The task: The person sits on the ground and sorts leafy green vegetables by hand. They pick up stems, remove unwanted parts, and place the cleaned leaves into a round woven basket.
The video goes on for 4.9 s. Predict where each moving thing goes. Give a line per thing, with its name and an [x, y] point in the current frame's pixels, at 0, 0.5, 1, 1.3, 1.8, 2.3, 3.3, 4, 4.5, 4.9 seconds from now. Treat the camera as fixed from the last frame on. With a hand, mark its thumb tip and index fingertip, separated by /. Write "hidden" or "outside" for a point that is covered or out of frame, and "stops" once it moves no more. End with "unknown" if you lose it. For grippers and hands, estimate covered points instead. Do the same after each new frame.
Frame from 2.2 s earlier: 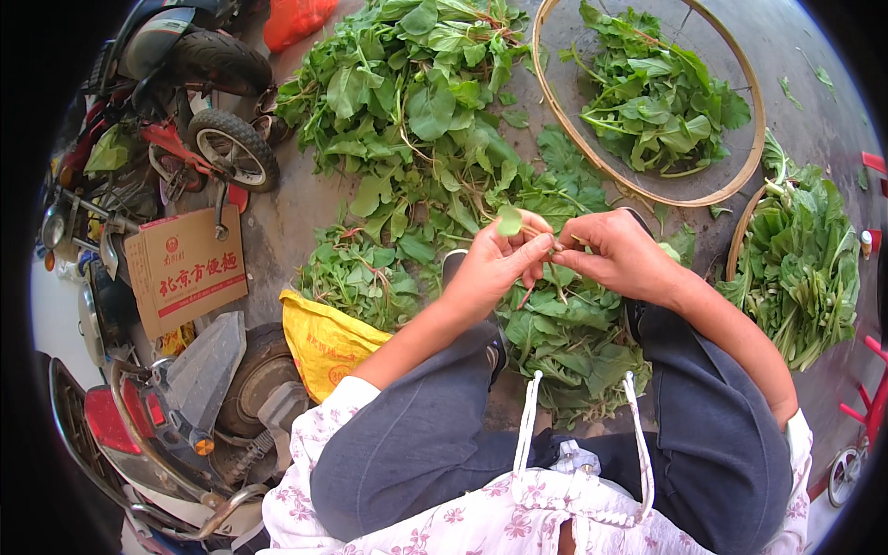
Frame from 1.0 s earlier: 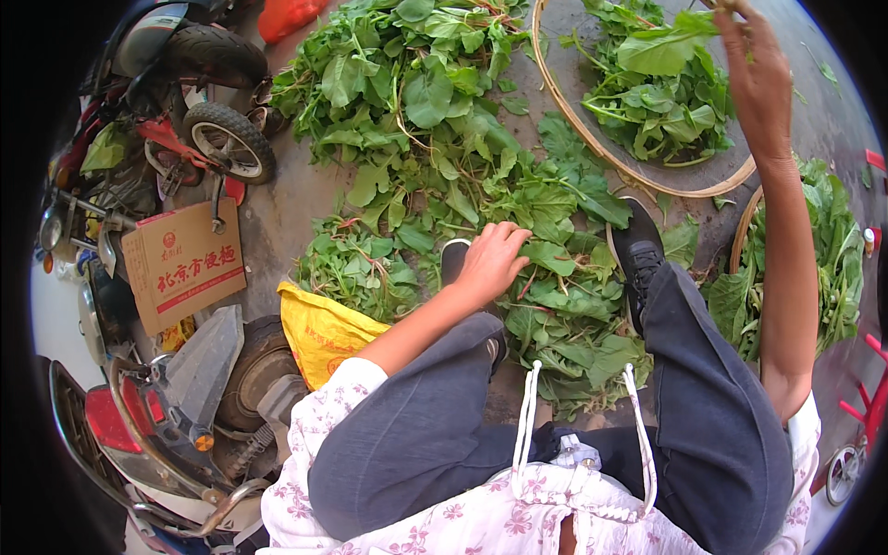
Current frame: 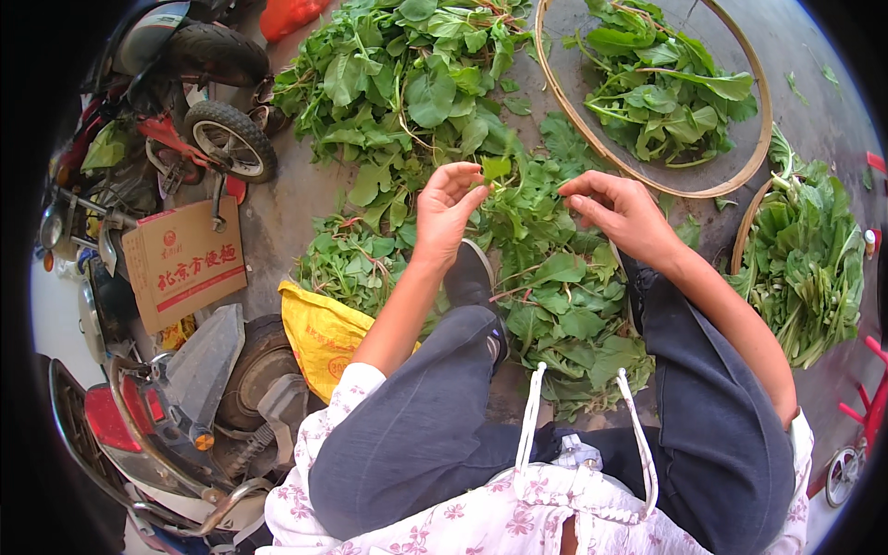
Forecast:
small thin-stemmed green sprig: [516, 197] [490, 160] [550, 190] [565, 247] [556, 255] [593, 193] hidden hidden hidden hidden
bushy light green plant: hidden hidden hidden hidden [538, 165] [538, 165] [492, 163] [426, 128] [514, 165] [540, 210]
left hand: [486, 188]/[478, 166] [429, 148]/[414, 126] [535, 216]/[551, 210] [543, 221]/[542, 197] [546, 248]/[539, 240] [557, 250]/[551, 241] [432, 161]/[434, 150] [386, 140]/[382, 126] [457, 171]/[453, 151] [522, 208]/[524, 178]
right hand: [574, 203]/[566, 196] [558, 210]/[547, 205] [561, 183]/[539, 184] [552, 242]/[555, 235] [563, 252]/[566, 246] [606, 155]/[596, 159] [647, 138]/[638, 130] [574, 181]/[565, 169] [562, 191]/[552, 175] [549, 207]/[541, 186]

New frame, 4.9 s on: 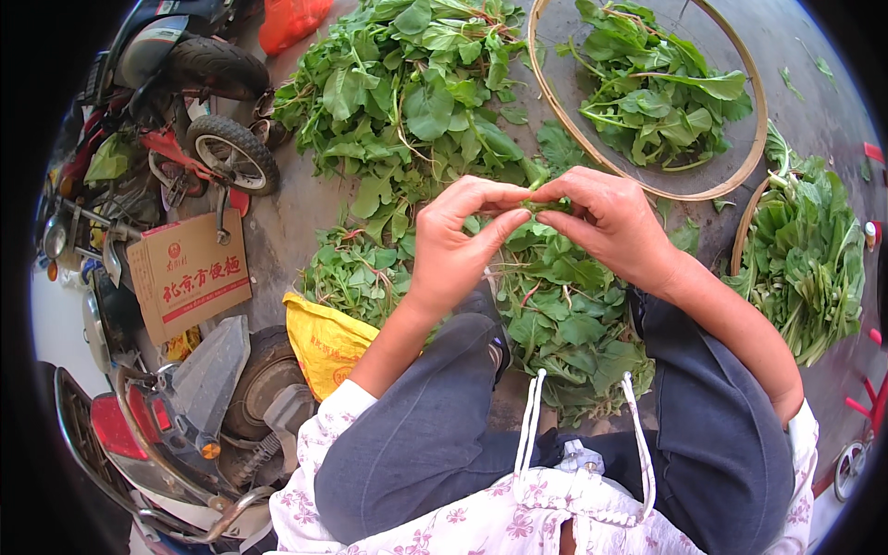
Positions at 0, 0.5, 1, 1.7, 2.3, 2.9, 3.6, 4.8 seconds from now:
bushy light green plant: [538, 219] [562, 270] [569, 307] [563, 309] [567, 265] [583, 249] [600, 153] [587, 201]
small plant with a long thin root: hidden hidden hidden hidden hidden hidden [525, 224] [551, 206]
left hand: [522, 217]/[522, 187] [530, 241]/[531, 228] [527, 243]/[538, 241] [537, 237]/[540, 239] [529, 208]/[529, 209] [512, 285]/[520, 287] [536, 230]/[538, 216] [541, 199]/[557, 209]
right hand: [548, 215]/[540, 195] [551, 244]/[555, 232] [562, 250]/[555, 253] [557, 257]/[562, 249] [545, 226]/[550, 223] [589, 188]/[583, 191] [704, 100]/[658, 85] [560, 214]/[561, 206]

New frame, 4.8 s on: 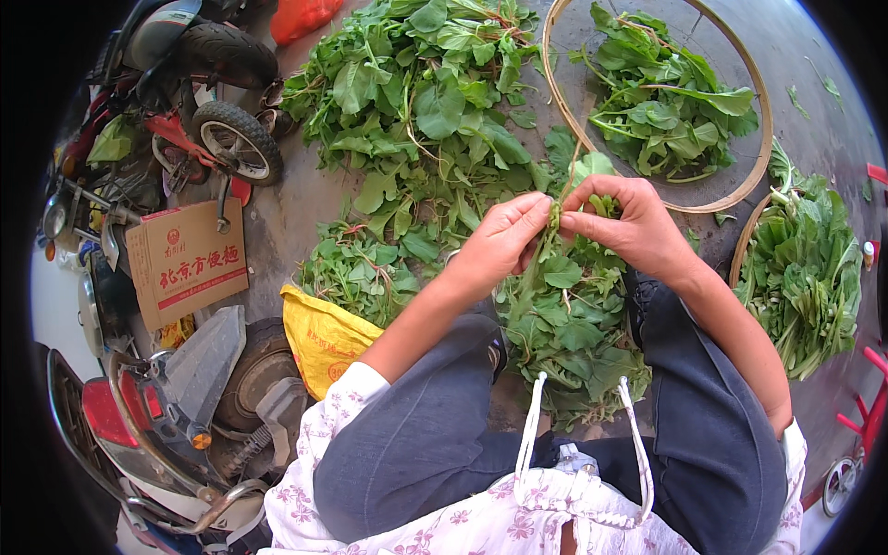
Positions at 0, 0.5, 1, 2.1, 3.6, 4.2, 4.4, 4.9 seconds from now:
bushy light green plant: [594, 208] [608, 182] [618, 175] [614, 158] [581, 193] [586, 268] [584, 263] [608, 285]
small plant with a long thin root: [558, 211] [561, 198] [564, 200] [553, 188] [531, 220] [543, 211] [556, 194] [562, 217]
left hand: [548, 204]/[562, 215] [550, 208]/[549, 189] [545, 210]/[536, 207] [545, 196]/[548, 187] [527, 203]/[547, 201] [522, 192]/[525, 180] [532, 197]/[530, 184] [550, 220]/[543, 211]
right hand: [566, 219]/[568, 212] [573, 209]/[584, 201] [575, 212]/[586, 203] [568, 213]/[581, 198] [578, 235]/[586, 222] [578, 205]/[581, 216] [572, 204]/[567, 217] [571, 211]/[569, 240]

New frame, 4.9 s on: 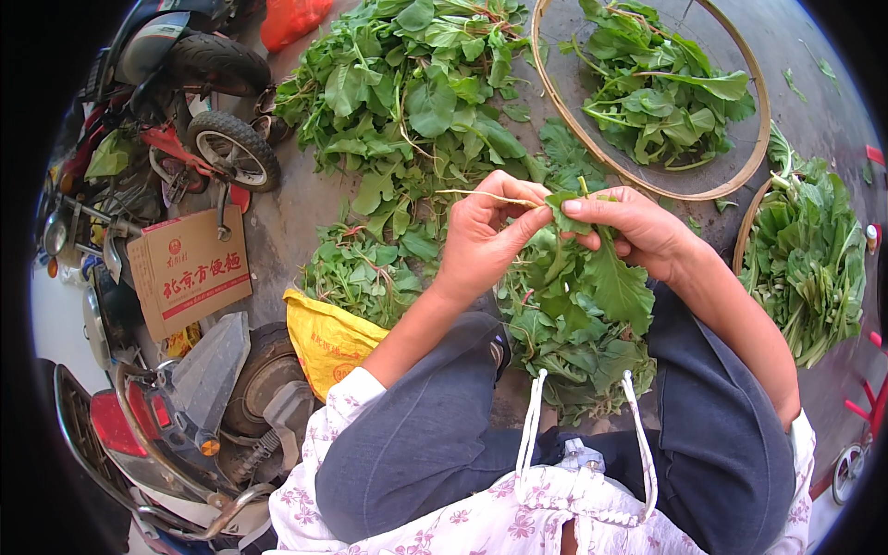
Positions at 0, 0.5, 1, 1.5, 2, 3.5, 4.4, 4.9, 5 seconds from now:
bushy light green plant: [608, 277] [605, 243] [668, 82] [662, 99] stops
small plant with a long thin root: [558, 210] [561, 177] [712, 19] hidden hidden hidden hidden hidden hidden
dark green serrated leaf: hidden hidden [588, 201] [588, 201] [532, 247] [653, 55] stops
large leaf with a thick pale stalk: hidden hidden hidden hidden hidden [465, 211] [463, 210] [459, 188] [466, 190]
left hand: [546, 214]/[538, 205] [537, 223]/[525, 217] [568, 306]/[571, 282] [544, 271]/[552, 235] [553, 273]/[549, 232] [534, 365]/[576, 339] [495, 243]/[486, 233] [446, 194]/[445, 184] [438, 189]/[441, 179]
right hand: [567, 204]/[567, 233] [586, 201]/[575, 196] [696, 74]/[709, 40] [603, 240]/[596, 221] [587, 249]/[588, 259] [591, 219]/[583, 199] [591, 233]/[584, 224] [590, 224]/[582, 219] [589, 221]/[581, 217]

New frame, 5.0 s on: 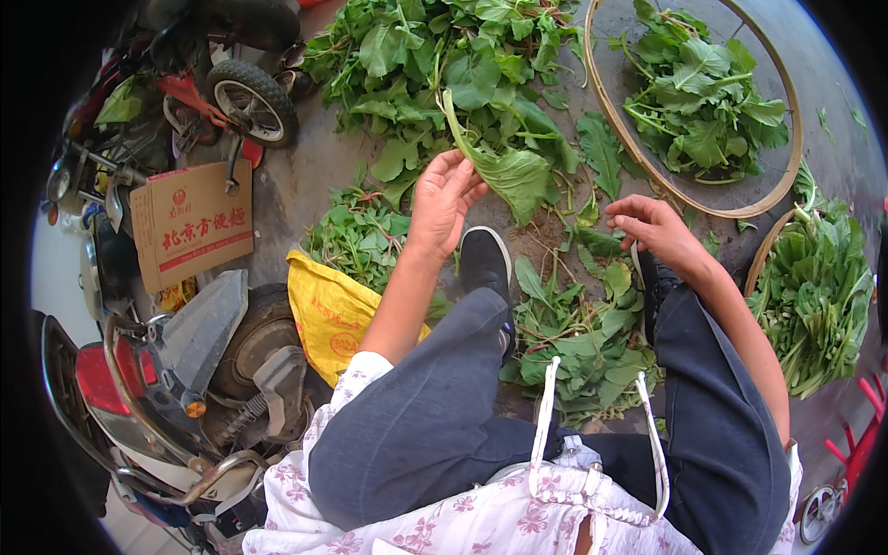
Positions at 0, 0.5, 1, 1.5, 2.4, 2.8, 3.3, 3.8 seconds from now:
large leaf with a thick pale stalk: [502, 168] [546, 203] [549, 195] [559, 194] [574, 220] [579, 215] hidden hidden
small pale green leaf: hidden hidden hidden hidden hidden hidden [520, 204] [552, 197]
left hand: [469, 163]/[473, 153] [511, 174]/[531, 159] [559, 192]/[538, 144] [575, 217]/[550, 152] [565, 233]/[565, 173] [560, 225]/[569, 195] [558, 289]/[541, 282] [535, 210]/[530, 200]
right hand: [617, 218]/[608, 213] [592, 236]/[579, 198] [602, 235]/[611, 216] [579, 250]/[602, 234] [599, 216]/[601, 229] [615, 207]/[613, 218] [611, 302]/[620, 293] [604, 267]/[600, 244]

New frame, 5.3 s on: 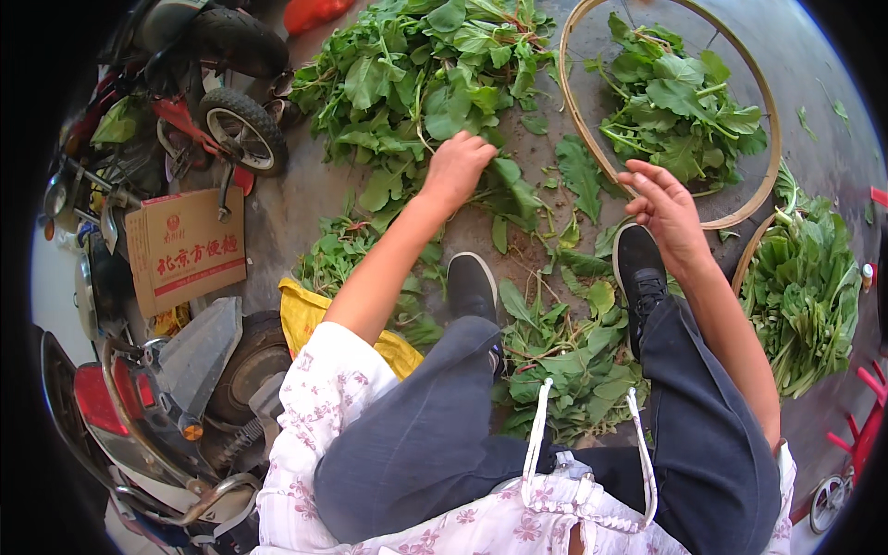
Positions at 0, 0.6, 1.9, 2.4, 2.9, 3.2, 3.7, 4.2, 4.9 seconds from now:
tangled bunch of leafy greens: [458, 146] [316, 154] [404, 236] stops
large thick-stemmed leafy plant: hidden hidden [420, 172] [421, 170] [400, 172] [309, 128] [353, 117] [541, 172] [564, 172]
left hand: [484, 161]/[490, 156] [221, 173]/[211, 163] [370, 187]/[367, 173] [387, 169]/[386, 163] [359, 179]/[350, 167] [263, 170]/[264, 161] [325, 160]/[316, 140] [505, 194]/[502, 188] [532, 217]/[530, 188]
right hand: [639, 177]/[629, 166] [626, 191]/[615, 183] [611, 212]/[602, 208] [609, 212]/[599, 209] [610, 214]/[600, 208] [605, 216]/[595, 212] [601, 214]/[589, 210] [584, 214]/[587, 184] [596, 216]/[607, 195]

